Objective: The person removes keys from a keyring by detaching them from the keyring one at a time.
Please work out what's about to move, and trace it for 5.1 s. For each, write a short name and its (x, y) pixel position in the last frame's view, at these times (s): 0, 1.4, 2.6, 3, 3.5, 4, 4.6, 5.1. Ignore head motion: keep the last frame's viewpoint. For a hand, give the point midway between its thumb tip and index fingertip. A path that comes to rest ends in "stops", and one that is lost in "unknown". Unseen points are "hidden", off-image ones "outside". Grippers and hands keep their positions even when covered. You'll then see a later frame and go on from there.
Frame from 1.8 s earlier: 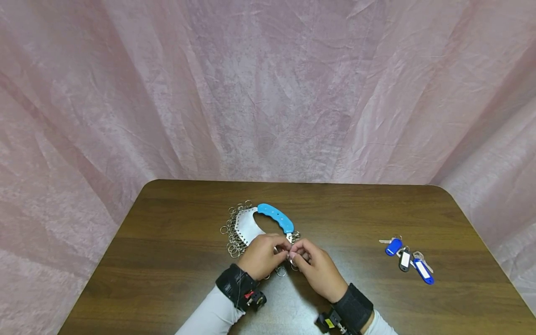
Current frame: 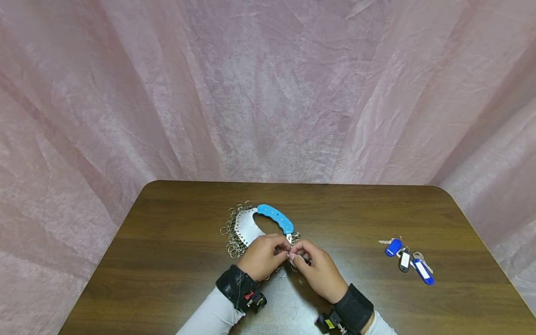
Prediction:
key with black tag: (302, 260) (302, 260) (297, 270) stops

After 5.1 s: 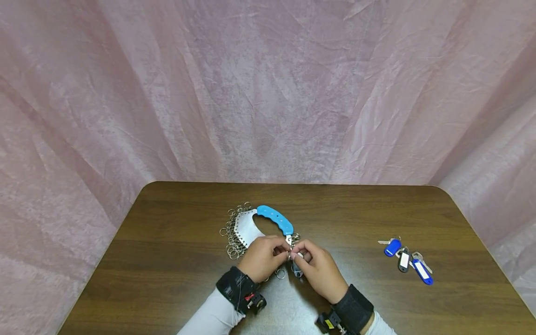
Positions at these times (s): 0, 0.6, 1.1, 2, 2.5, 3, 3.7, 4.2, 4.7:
key with black tag: (297, 270) (297, 270) (297, 269) (307, 264) (329, 264) (355, 267) (378, 269) (386, 272) (388, 272)
left hand: (286, 252) (286, 254) (287, 256) (285, 257) (285, 260) (287, 262) (277, 251) (262, 248) (250, 259)
right hand: (289, 255) (288, 256) (288, 256) (298, 251) (321, 250) (346, 252) (368, 256) (376, 259) (378, 259)

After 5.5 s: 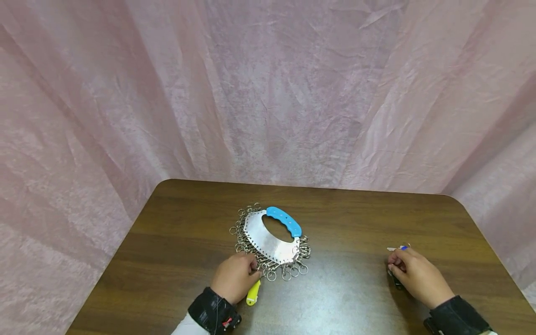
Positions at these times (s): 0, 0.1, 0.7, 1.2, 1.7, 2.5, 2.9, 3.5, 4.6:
key with yellow tag: (253, 291) (253, 291) (253, 286) (256, 281) (262, 276) (275, 275) (279, 277) (284, 278) (297, 275)
left hand: (255, 272) (255, 273) (252, 267) (256, 262) (261, 258) (272, 257) (278, 258) (284, 260) (296, 259)
right hand: (386, 266) (385, 265) (378, 258) (367, 259) (352, 263) (306, 265) (295, 266) (286, 264) (292, 261)

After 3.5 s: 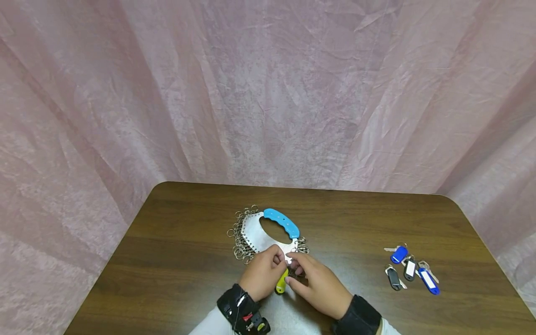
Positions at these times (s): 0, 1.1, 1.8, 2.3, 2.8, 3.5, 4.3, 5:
key with yellow tag: (282, 280) (295, 277) (307, 264) (309, 262) (311, 260) (313, 261) hidden hidden
left hand: (282, 262) (294, 260) (294, 256) (293, 259) (290, 259) (289, 262) (290, 256) (289, 257)
right hand: (284, 266) (290, 263) (294, 258) (294, 255) (298, 256) (298, 257) stops

